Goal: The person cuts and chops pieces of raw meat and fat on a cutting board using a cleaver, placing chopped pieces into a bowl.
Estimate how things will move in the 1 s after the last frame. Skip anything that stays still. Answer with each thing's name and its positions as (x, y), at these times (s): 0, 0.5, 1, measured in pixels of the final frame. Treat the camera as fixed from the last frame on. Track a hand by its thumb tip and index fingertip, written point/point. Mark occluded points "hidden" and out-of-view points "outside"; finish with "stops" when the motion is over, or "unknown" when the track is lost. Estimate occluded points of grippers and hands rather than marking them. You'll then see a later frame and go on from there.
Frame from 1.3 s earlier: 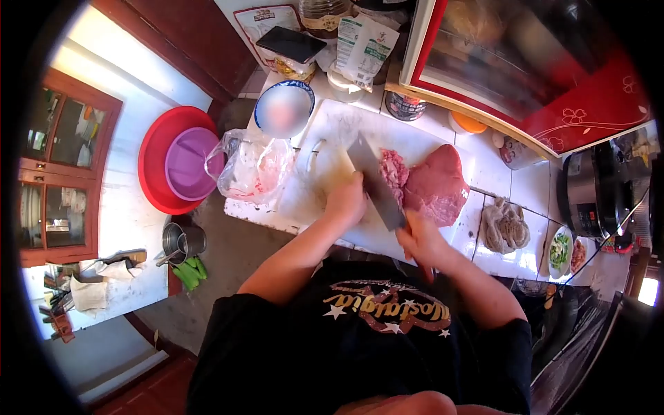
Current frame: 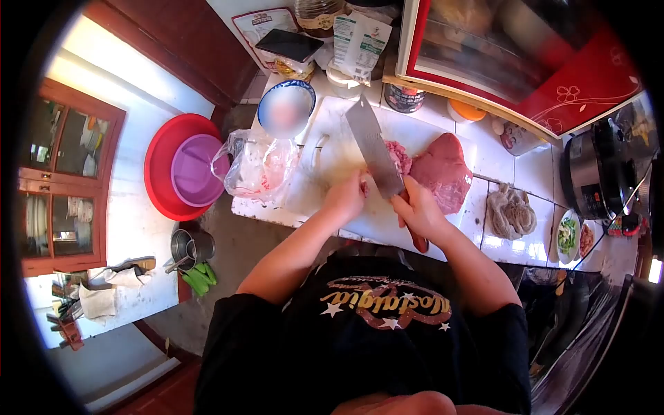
steel cleaver with reddish handle: (378, 158) (375, 184) (379, 188)
right hand: (394, 199)/(396, 196) (387, 223)/(389, 217) (396, 227)/(402, 227)

